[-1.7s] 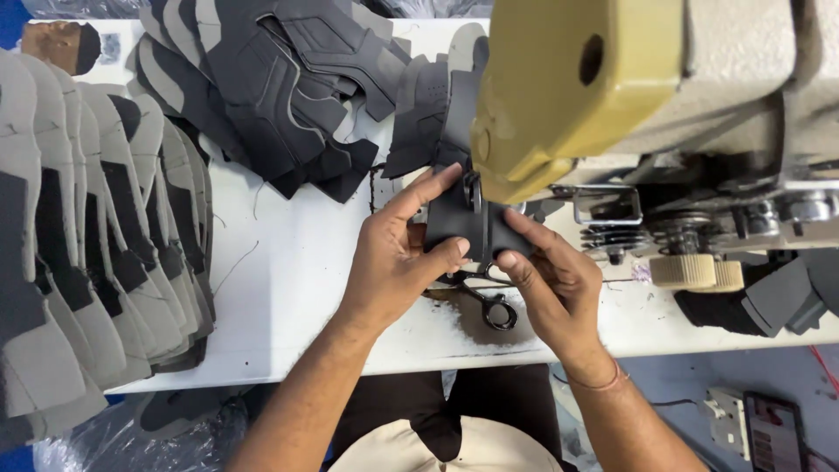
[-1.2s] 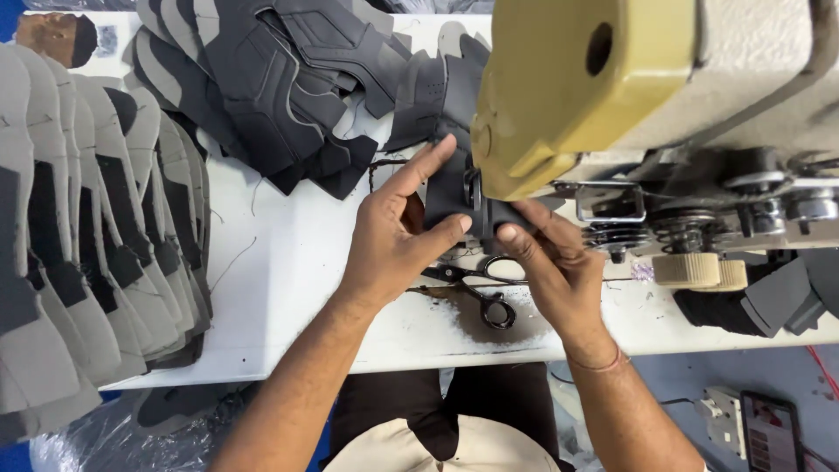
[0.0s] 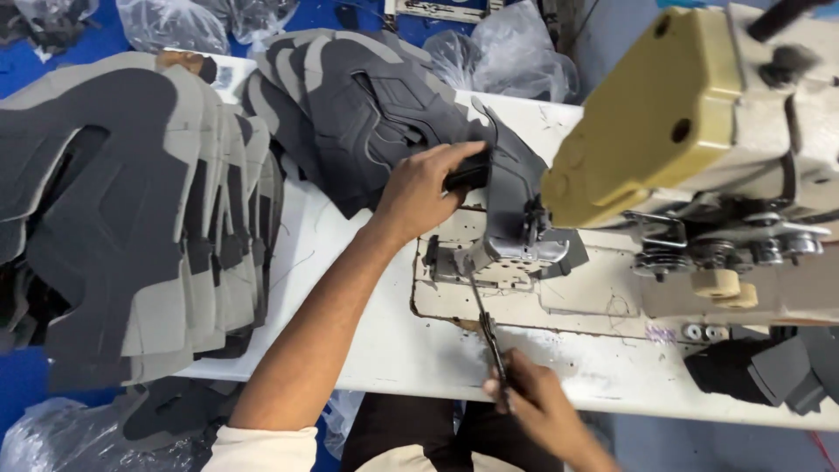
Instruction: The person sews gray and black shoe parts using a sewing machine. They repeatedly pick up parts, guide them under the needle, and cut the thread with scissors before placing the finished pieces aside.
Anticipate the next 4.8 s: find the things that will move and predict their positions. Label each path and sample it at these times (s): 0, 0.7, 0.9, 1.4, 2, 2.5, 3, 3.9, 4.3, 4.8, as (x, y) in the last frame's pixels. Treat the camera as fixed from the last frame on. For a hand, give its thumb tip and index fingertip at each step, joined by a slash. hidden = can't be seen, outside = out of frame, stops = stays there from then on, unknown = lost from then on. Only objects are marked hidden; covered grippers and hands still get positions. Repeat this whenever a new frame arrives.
black scissors: (490, 334) (467, 245) (471, 241) (469, 321) (486, 327) (490, 329) (502, 324) (490, 312) stops
gray and black shoe upper: (465, 168) (460, 173) (463, 177) (460, 69) (358, 110) stops
gray and black shoe upper: (105, 197) (105, 197) (105, 197) (105, 197) (105, 197) (95, 204) (168, 404) (481, 355) (489, 372) (483, 393)
small dark gray fabric piece: hidden hidden hidden hidden hidden hidden hidden (836, 366) (653, 350) (442, 346)
left hand: (457, 186)/(479, 142) (455, 193)/(472, 164) (469, 192)/(476, 169) (401, 70)/(403, 38) (252, 331)/(251, 306) outside outside (400, 314)/(407, 288) (402, 327)/(425, 309) (404, 338)/(433, 327)
right hand: (504, 392)/(494, 372) (431, 292)/(453, 287) (440, 283)/(447, 286) (457, 373)/(477, 369) (518, 345)/(520, 329) (521, 349)/(523, 328) (527, 347)/(530, 329) (807, 363)/(834, 353) (629, 366)/(635, 345) (470, 349)/(475, 322)

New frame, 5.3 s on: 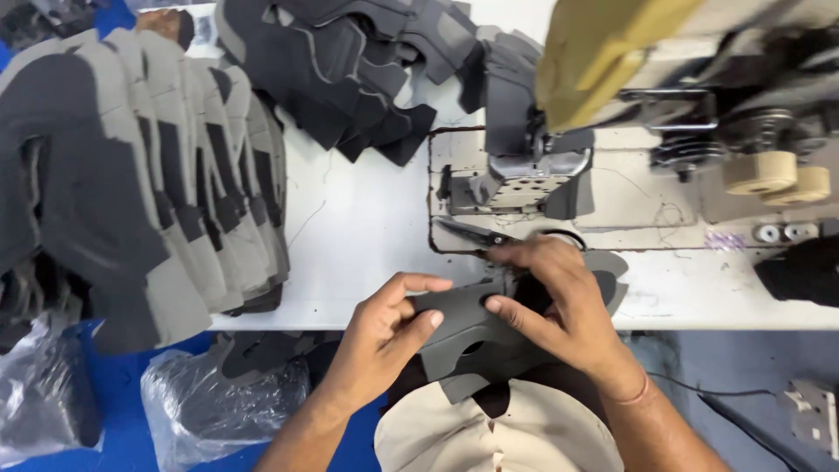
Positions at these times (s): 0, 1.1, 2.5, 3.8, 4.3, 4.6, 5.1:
gray and black shoe upper: (505, 334) (502, 337) (559, 200) (549, 177) (558, 175) (561, 167) (545, 149)
small dark gray fabric piece: (455, 307) (445, 307) (490, 188) (487, 165) (496, 177) (507, 181) (510, 175)
left hand: (440, 319)/(448, 288) (445, 328)/(465, 300) (496, 210)/(522, 181) (508, 180)/(513, 155) (518, 189)/(515, 166) (525, 189)/(520, 163) (514, 189)/(521, 128)
right hand: (492, 306)/(499, 258) (500, 315)/(494, 281) (574, 178)/(585, 156) (587, 207)/(571, 168) (608, 152)/(580, 130) (605, 145)/(592, 136) (565, 212)/(568, 178)

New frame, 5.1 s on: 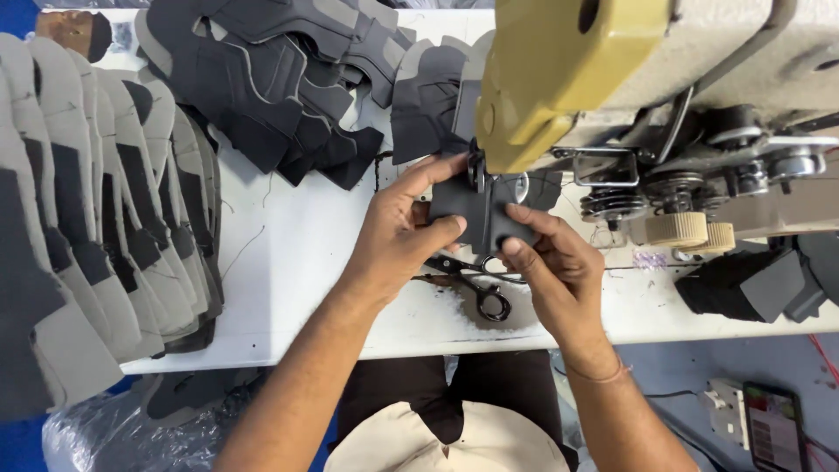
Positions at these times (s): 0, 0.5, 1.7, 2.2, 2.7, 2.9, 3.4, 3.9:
black scissors: (467, 275) (467, 275) (460, 288) (413, 209) (414, 200) (407, 241) (476, 256) (485, 258)
gray and black shoe upper: (425, 100) (425, 100) (420, 57) outside outside (251, 47) stops
gray and black shoe upper: (488, 203) (468, 190) (386, 150) stops
small dark gray fabric piece: (456, 210) (452, 192) hidden hidden hidden hidden hidden hidden
gray and black shoe upper: (26, 262) (26, 262) (26, 262) (26, 262) (26, 262) (26, 262) outside outside
left hand: (461, 225)/(466, 164) (458, 218)/(457, 141) (410, 45)/outside (335, 101)/(308, 25) (321, 109)/(276, 40) (262, 146)/(210, 116) outside outside
right hand: (510, 246)/(512, 211) (510, 236)/(517, 199) (505, 325)/(501, 292) (417, 270)/(393, 266) (388, 254)/(396, 267) (399, 290)/(413, 292) (509, 286)/(512, 258) (549, 273)/(559, 249)

